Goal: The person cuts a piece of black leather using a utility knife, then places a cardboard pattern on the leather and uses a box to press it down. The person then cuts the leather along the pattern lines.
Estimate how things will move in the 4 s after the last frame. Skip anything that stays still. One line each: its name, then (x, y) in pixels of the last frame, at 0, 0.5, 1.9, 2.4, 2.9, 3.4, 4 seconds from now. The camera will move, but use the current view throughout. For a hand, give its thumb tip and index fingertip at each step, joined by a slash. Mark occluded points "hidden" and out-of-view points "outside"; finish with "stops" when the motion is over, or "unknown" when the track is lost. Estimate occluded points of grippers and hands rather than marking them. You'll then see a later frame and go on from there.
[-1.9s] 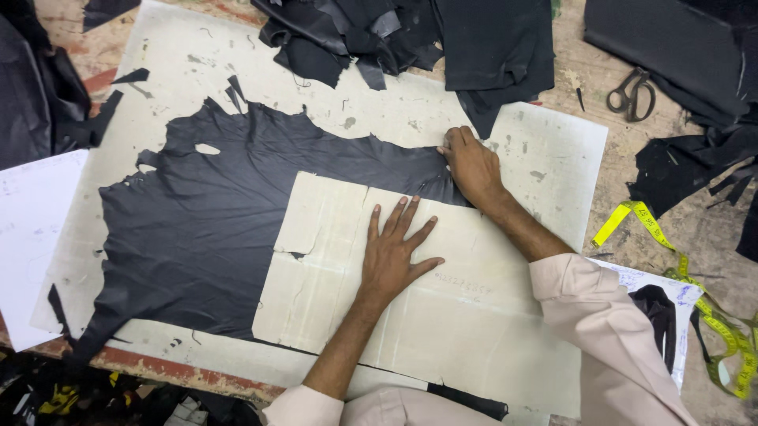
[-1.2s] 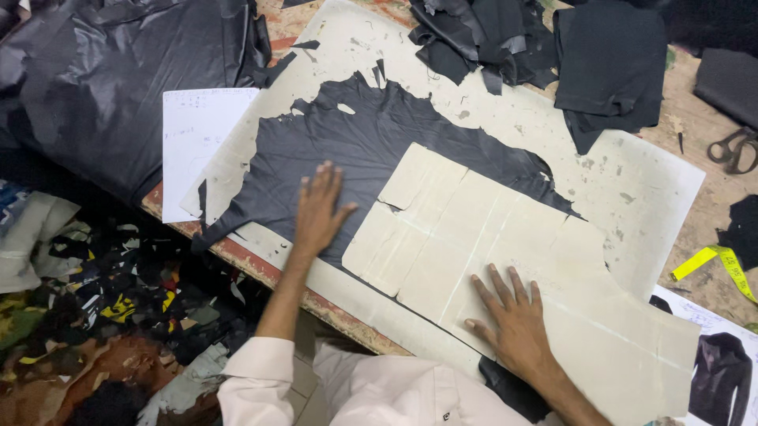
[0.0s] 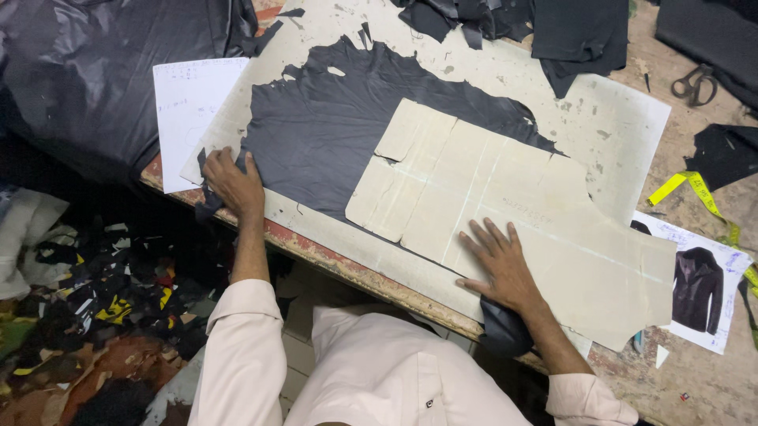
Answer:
cardboard pattern with green printed back: (503, 219) (503, 218) (496, 215) (424, 225) (398, 199) (408, 130) (453, 66)
black leather hide: (361, 130) (363, 130) (402, 196) stops
left hand: (252, 151)/(228, 144) (245, 153)/(231, 155) (373, 169)/(374, 161) (297, 229)/(277, 209) (289, 214)/(272, 184) (316, 198)/(313, 170) (366, 135)/(364, 112)
right hand: (456, 282)/(462, 234) (457, 278)/(458, 238) (457, 284)/(460, 266) (435, 294)/(425, 296) (424, 261)/(435, 258) (476, 129)/(520, 98) (498, 82)/(542, 62)

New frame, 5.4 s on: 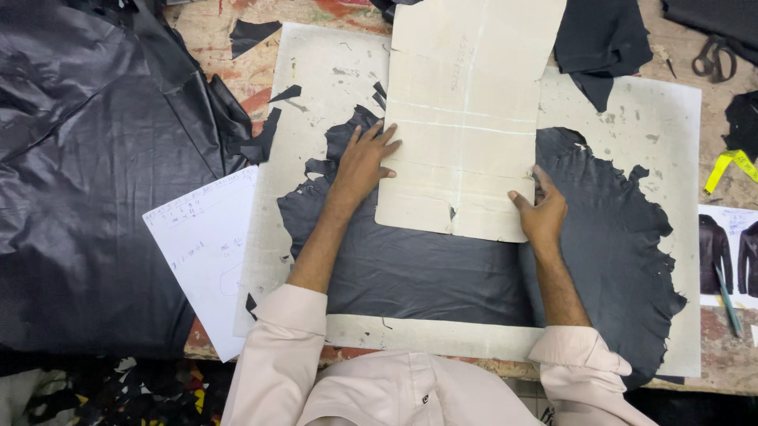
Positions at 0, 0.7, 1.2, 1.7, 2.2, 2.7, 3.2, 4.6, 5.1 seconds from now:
cardboard pattern with green printed back: (464, 101) (463, 120) (462, 111) (466, 103) (466, 103) (464, 99) (459, 101) (459, 98) (460, 108)
left hand: (393, 177)/(399, 137) (386, 219)/(389, 130) (389, 219)/(386, 132) (390, 217)/(387, 131) (394, 209)/(405, 189) (427, 226)/(411, 191) (423, 227)/(406, 193) (420, 200)/(410, 162) (403, 215)/(404, 163)
right hand: (511, 193)/(537, 167) (518, 231)/(533, 207) (519, 225)/(533, 203) (519, 225)/(535, 204) (518, 224)/(532, 203) (519, 222)/(534, 200) (516, 224)/(529, 201) (513, 222)/(527, 197) (510, 220)/(524, 195)

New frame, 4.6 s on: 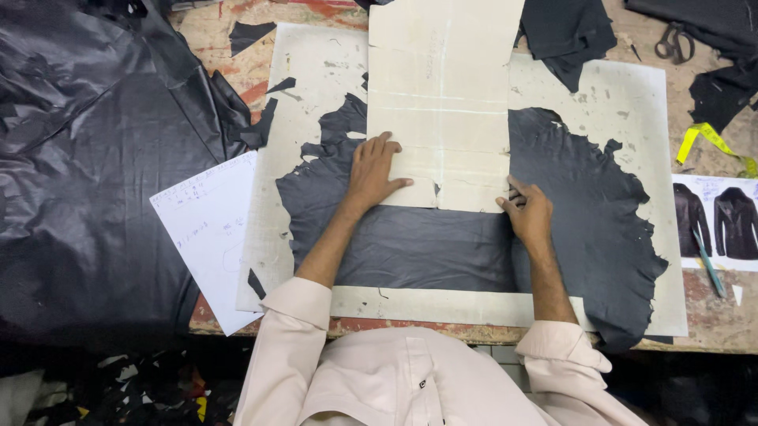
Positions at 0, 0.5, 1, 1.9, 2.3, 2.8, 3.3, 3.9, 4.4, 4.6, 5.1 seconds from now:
cardboard pattern with green printed back: (441, 85) (441, 92) (454, 96) (496, 256) (459, 288) (460, 304) (469, 323) (509, 288) (485, 333) (461, 330) (497, 190)
left hand: (410, 182)/(398, 147) (394, 194)/(393, 147) (399, 230)/(384, 162) (419, 236)/(423, 232) (366, 302)/(384, 292) (395, 329)/(412, 310) (411, 325)/(427, 307) (412, 224)/(436, 213) (389, 294)/(413, 283) (384, 330)/(410, 317) (411, 223)/(397, 229)
right hand: (499, 201)/(511, 176) (496, 197)/(508, 172) (503, 188)/(519, 158) (589, 306)/(599, 274) (537, 312)/(545, 289) (541, 301)/(535, 279) (571, 359)/(571, 322) (578, 265)/(567, 247) (554, 340)/(538, 308) (522, 340)/(496, 322) (536, 225)/(529, 229)

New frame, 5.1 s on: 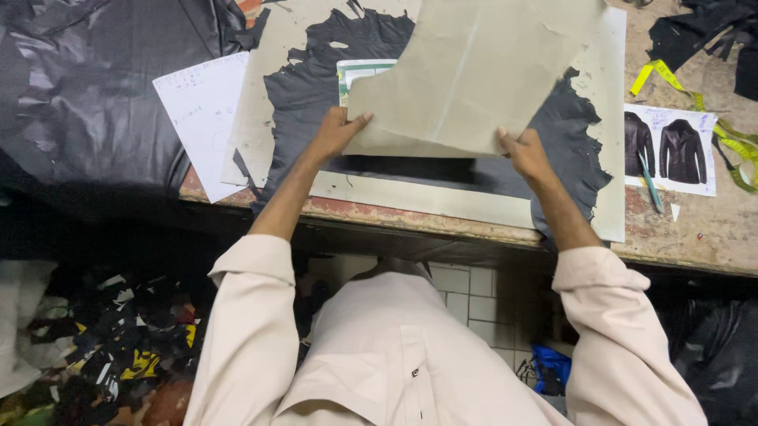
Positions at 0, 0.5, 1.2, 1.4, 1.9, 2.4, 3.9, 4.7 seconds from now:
cardboard pattern with green printed back: (456, 89) (421, 77) (416, 81) (415, 102) (411, 132) stops
left hand: (379, 113)/(368, 126) (367, 77)/(368, 81) (364, 100)/(362, 92) (360, 120)/(357, 113) (363, 126)/(358, 118) (367, 126)/(354, 118) (356, 155)/(346, 149) (350, 154)/(352, 141)
right hand: (490, 125)/(487, 136) (501, 57)/(479, 68) (467, 106)/(469, 105) (457, 141)/(465, 134) (449, 138)/(457, 133) (446, 137)/(454, 132) (457, 173)/(463, 169) (457, 173)/(462, 166)

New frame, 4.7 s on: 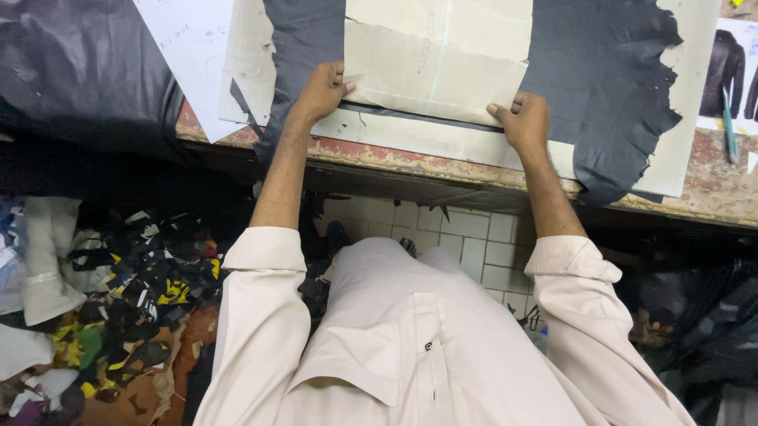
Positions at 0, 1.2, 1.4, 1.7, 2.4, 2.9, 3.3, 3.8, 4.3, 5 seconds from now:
cardboard pattern with green printed back: (436, 57) (450, 88) (450, 102) (430, 116) (423, 179) (411, 173) (411, 172) (414, 170) (420, 119) (420, 108)
left hand: (363, 80)/(366, 65) (353, 126)/(370, 106) (350, 126)/(370, 108) (390, 162)/(376, 117) (416, 141)/(406, 111) (433, 118)/(396, 71) (426, 104)/(379, 69) (428, 101)/(377, 67) (430, 96)/(375, 63) (425, 102)/(374, 66)
right hand: (490, 105)/(496, 97) (499, 146)/(502, 133) (495, 147)/(500, 126) (484, 165)/(489, 127) (454, 166)/(470, 133) (440, 150)/(464, 114) (440, 150)/(462, 112) (441, 149)/(462, 111) (443, 148)/(463, 110) (434, 107)/(448, 64)

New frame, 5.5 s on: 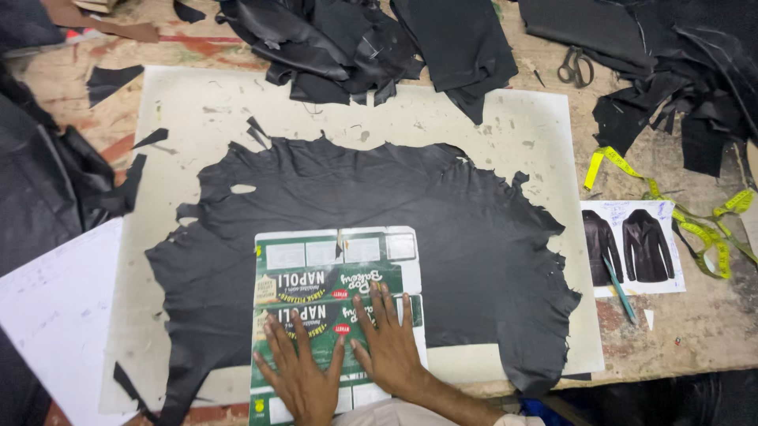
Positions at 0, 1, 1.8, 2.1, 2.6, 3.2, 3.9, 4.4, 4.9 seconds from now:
cardboard pattern with green printed back: (339, 331) (341, 310) (341, 310) (341, 310) (341, 310) (341, 310) (342, 307) (344, 301) (351, 346)
black leather hide: (367, 219) (367, 210) (369, 216) (354, 210) (354, 210) (374, 212) stops
left hand: (341, 342)/(292, 314) (299, 214)/(289, 175) (227, 167)/(221, 172) (235, 161)/(221, 165) (236, 162)/(220, 166) (231, 143)/(219, 136) (348, 301)/(320, 265) (354, 296)/(323, 260) (356, 292)/(324, 255)
right hand: (352, 343)/(360, 296) (372, 250)/(380, 209) (433, 199)/(423, 176) (422, 203)/(422, 162) (424, 206)/(426, 164) (417, 191)/(416, 150) (430, 372)/(429, 339) (423, 392)/(421, 377) (416, 407)/(422, 378)

